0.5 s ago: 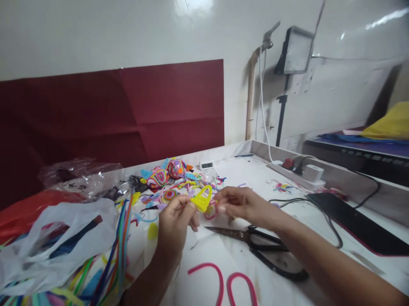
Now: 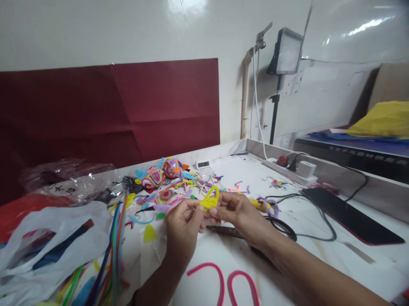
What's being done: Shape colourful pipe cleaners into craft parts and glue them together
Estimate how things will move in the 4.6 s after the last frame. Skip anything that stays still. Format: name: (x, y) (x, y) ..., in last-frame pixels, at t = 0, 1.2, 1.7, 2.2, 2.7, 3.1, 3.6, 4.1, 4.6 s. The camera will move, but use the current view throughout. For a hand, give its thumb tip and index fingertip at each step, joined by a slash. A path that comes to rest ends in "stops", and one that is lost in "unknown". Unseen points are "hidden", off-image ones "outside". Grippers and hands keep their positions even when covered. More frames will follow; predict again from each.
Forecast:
yellow pipe cleaner fin piece: (210, 199) (207, 199) (206, 207) (207, 205) (206, 207) (204, 207) (201, 205) (202, 208) (206, 222)
yellow hot glue gun: (256, 203) (256, 203) (256, 203) (256, 203) (256, 203) (256, 203) (256, 203) (256, 203) (240, 203)
left hand: (203, 206)/(202, 209) (206, 205)/(205, 213) (207, 204)/(205, 213) (206, 205)/(205, 214) (207, 205)/(205, 205) (202, 204)/(203, 209) (206, 207)/(206, 212) (203, 207)/(205, 219) (205, 219)/(200, 230)
right hand: (210, 211)/(210, 212) (212, 208)/(212, 211) (214, 214)/(215, 217) (210, 212)/(215, 213) (214, 217)/(214, 224) (215, 210)/(211, 202) (211, 207)/(210, 209) (210, 205)/(211, 212) (258, 203)/(257, 205)

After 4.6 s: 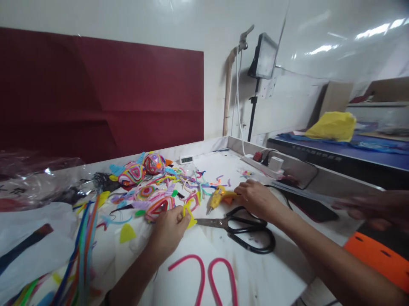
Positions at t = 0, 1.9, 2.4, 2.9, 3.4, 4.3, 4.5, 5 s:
yellow pipe cleaner fin piece: (189, 216) hidden (195, 222) stops
yellow hot glue gun: (221, 196) (231, 193) (238, 180) (251, 149) (242, 149) (235, 162) (233, 165) (208, 151)
long translucent glue stick: hidden hidden (279, 178) (269, 205) (252, 192) (250, 187) (247, 184) (277, 159)
left hand: (188, 214)/(183, 225) (219, 204)/(214, 201) (223, 184)/(214, 180) (263, 182)/(276, 171) (233, 181)/(226, 182) (232, 189)/(227, 186) (228, 184)/(225, 187) (201, 169)/(201, 173)

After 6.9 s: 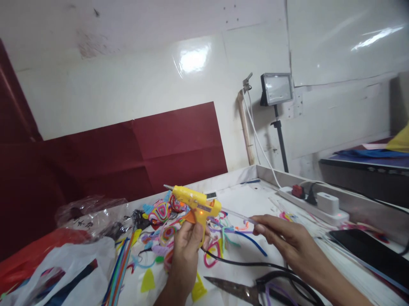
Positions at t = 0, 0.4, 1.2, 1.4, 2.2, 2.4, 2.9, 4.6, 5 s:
yellow hot glue gun: (198, 204) (198, 204) (199, 205) (200, 205) (201, 206) (202, 206) (203, 205) (210, 210) (205, 213)
long translucent glue stick: (256, 222) (256, 222) (251, 225) (251, 226) (252, 226) (252, 226) (251, 227) (265, 236) (259, 238)
left hand: (201, 222)/(207, 231) (201, 221)/(207, 232) (201, 223)/(207, 233) (202, 222)/(207, 233) (204, 223)/(209, 235) (205, 223)/(209, 235) (205, 223)/(209, 237) (215, 229)/(219, 238) (213, 235)/(214, 227)
right hand: (257, 226)/(250, 226) (259, 227)/(249, 225) (253, 231)/(246, 231) (253, 231)/(249, 237) (254, 230)/(248, 234) (254, 229)/(249, 235) (254, 230)/(249, 236) (214, 229)/(210, 230) (206, 222)/(206, 230)

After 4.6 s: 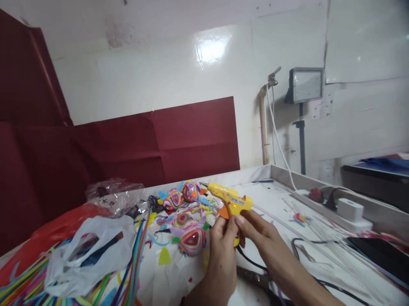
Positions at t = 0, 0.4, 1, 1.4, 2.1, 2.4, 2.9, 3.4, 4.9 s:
yellow hot glue gun: (231, 200) (226, 202) (225, 208) (223, 211) (222, 209) (224, 208) (230, 213) (233, 218) (232, 235)
long translucent glue stick: (288, 228) (282, 229) (271, 239) (265, 234) hidden hidden hidden (277, 225) (274, 223)
multicoloured pipe cleaner fish: (192, 241) (192, 241) (192, 241) (192, 241) (192, 241) (192, 239) (191, 237) (188, 232) (177, 238)
left hand: (236, 216)/(239, 225) (235, 222)/(232, 215) (200, 283)/(202, 290) (181, 241)/(175, 227) (177, 230)/(175, 222) (179, 231)/(178, 224) (179, 230)/(178, 231) (175, 229)/(173, 229) (164, 229)/(162, 229)
right hand: (237, 216)/(230, 218) (230, 210)/(227, 217) (227, 209)/(221, 211) (227, 211)/(221, 217) (225, 208)/(219, 210) (228, 210)/(221, 211) (235, 215)/(234, 225) (238, 221)/(236, 229) (235, 238)/(237, 246)

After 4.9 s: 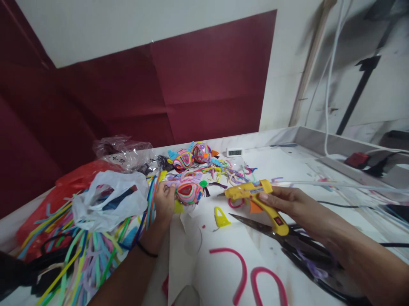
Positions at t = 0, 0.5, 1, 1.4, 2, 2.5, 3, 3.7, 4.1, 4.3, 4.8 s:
yellow pipe cleaner fin piece: (221, 218) (221, 218) (221, 218) (220, 215) (217, 211) (213, 206) (211, 208) stops
yellow hot glue gun: (252, 193) (253, 192) (259, 192) (264, 189) (266, 185) (268, 178) (250, 182) (243, 187) (242, 190) stops
long translucent glue stick: (316, 184) (317, 185) (322, 181) (328, 180) (332, 179) (337, 179) (312, 179) (300, 181) (300, 184) hidden hidden
left hand: (174, 184)/(172, 184) (176, 187)/(173, 182) (191, 203)/(192, 198) (220, 220)/(213, 219) (216, 216)/(210, 219) (213, 210)/(208, 214) (210, 211)/(207, 214) (207, 209)/(204, 211) stops
right hand: (257, 197)/(256, 203) (261, 196)/(258, 204) (265, 194)/(262, 203) (268, 193)/(263, 199) (272, 189)/(266, 196) (272, 183)/(266, 190) (256, 185)/(258, 192) (248, 184)/(250, 191) (246, 185)/(248, 191) (245, 190)/(249, 194) (245, 193)/(249, 195)

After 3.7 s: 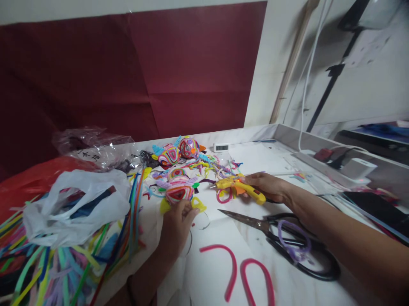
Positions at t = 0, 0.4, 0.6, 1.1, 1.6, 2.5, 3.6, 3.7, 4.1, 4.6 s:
yellow pipe cleaner fin piece: (198, 205) (198, 206) (199, 205) (198, 206) (200, 208) (202, 211) stops
yellow hot glue gun: (235, 184) (233, 188) (233, 189) (233, 189) (232, 186) (225, 193) stops
bent pink pipe cleaner: (231, 252) (231, 252) (231, 252) (231, 252) (231, 252) (231, 252) (236, 210) (235, 206) (225, 201) (226, 202)
left hand: (197, 209)/(194, 211) (198, 209)/(194, 211) (198, 209)/(194, 210) (197, 209)/(193, 211) (198, 211)/(196, 214) (199, 215)/(197, 217) stops
right hand: (237, 180)/(238, 187) (235, 182)/(237, 188) (235, 186)/(237, 190) (234, 190)/(238, 191) (232, 190)/(239, 182) (239, 221)/(233, 225) (234, 209)/(232, 212) (232, 203)/(230, 207) (221, 197)/(220, 202) (223, 197)/(217, 199)

